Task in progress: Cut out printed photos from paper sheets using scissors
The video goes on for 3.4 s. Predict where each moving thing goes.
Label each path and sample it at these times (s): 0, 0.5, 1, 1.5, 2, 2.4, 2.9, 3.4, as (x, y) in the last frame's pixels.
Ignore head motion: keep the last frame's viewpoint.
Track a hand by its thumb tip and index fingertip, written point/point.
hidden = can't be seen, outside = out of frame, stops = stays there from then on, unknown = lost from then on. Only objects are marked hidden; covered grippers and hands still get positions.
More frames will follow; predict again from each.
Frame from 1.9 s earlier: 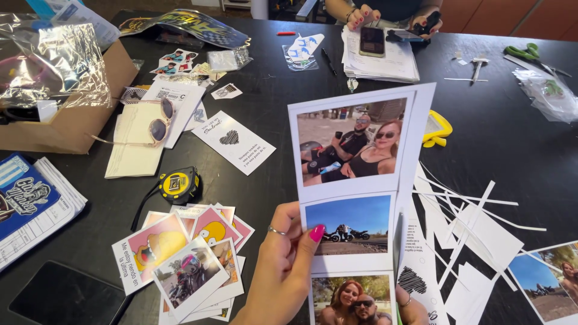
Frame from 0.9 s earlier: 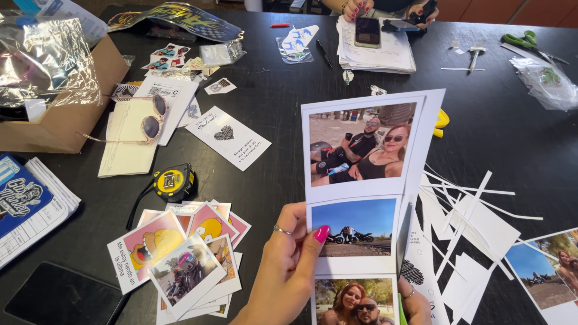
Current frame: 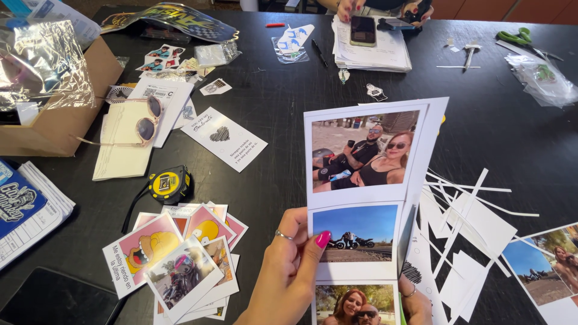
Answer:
right hand: (362, 267)/(303, 267) (346, 270)/(301, 266) (343, 287)/(307, 275) (366, 267)/(336, 256) (350, 283)/(332, 263) (345, 284)/(335, 258) (336, 287)/(336, 255) (353, 274)/(356, 241)

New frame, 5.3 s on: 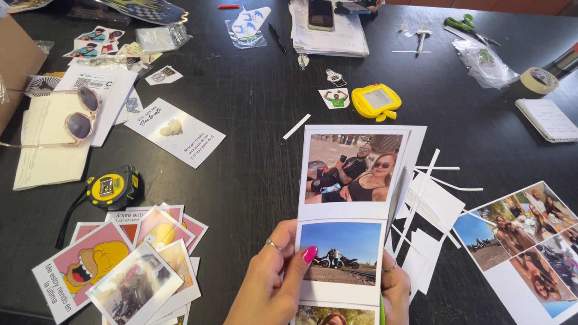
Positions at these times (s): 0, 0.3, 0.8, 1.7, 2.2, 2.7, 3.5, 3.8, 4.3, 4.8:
strip of three printed photos: (341, 248) (339, 250) (349, 257) (354, 260) (354, 260) (354, 259) (292, 270) (286, 276) (281, 234) (173, 216)
green-handled scissors: (386, 248) (385, 246) (393, 250) (398, 247) (396, 243) (396, 241) (436, 231) (410, 227) (434, 231) (352, 261)
left hand: (312, 249)/(324, 228) (310, 250)/(323, 230) (322, 259)/(332, 238) (326, 264)/(336, 241) (325, 263)/(335, 239) (327, 262)/(335, 241) (263, 254)/(296, 221) (249, 262)/(288, 212) (354, 283)/(347, 243) (277, 208)/(285, 199)
right hand: (328, 305)/(371, 259) (329, 313)/(367, 265) (356, 280)/(358, 243) (359, 273)/(366, 239) (353, 267)/(368, 234) (354, 269)/(370, 236) (396, 246)/(409, 225) (378, 242)/(395, 218) (387, 243)/(410, 224) (333, 281)/(323, 252)

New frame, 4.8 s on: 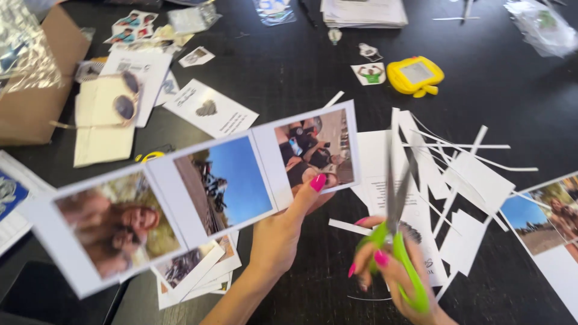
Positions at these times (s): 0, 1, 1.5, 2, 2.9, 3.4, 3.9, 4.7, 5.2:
strip of three printed photos: (221, 185) (219, 196) (221, 197) (221, 199) (222, 201) (238, 209) (256, 217) stops
green-handled scissors: (393, 233) (377, 244) (377, 246) (376, 244) (377, 241) (388, 238) (400, 235) stops
left hand: (320, 179)/(325, 171) (324, 197)/(345, 192) (327, 198)/(346, 182) (326, 197)/(346, 185) (329, 201)/(345, 194) (345, 212)/(356, 204) (357, 219)/(378, 226) (363, 219)/(382, 220) (365, 218)/(378, 205)
right hand: (374, 251)/(362, 224) (354, 269)/(348, 245) (356, 267)/(349, 247) (352, 263)/(350, 250) (352, 261)/(352, 254) (355, 259)/(356, 246) (370, 255)/(374, 230) (368, 249)/(366, 229) (364, 244)/(361, 225)

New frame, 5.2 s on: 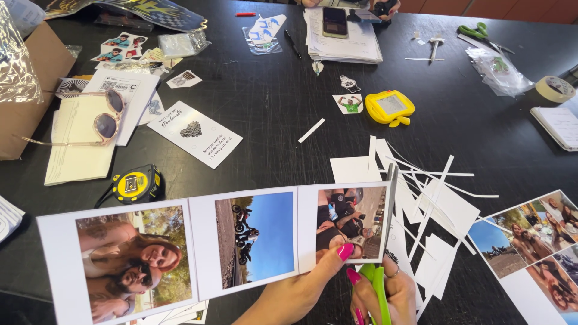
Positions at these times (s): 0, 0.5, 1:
strip of three printed photos: (244, 241) (262, 224) (322, 182)
green-handled scissors: (379, 259) (420, 239) (447, 217)
left hand: (348, 246)/(360, 232) (349, 249)/(345, 224) (262, 201)/(263, 196)
right hand: (348, 270)/(345, 252) (387, 259)/(394, 226) (403, 226)/(426, 205)

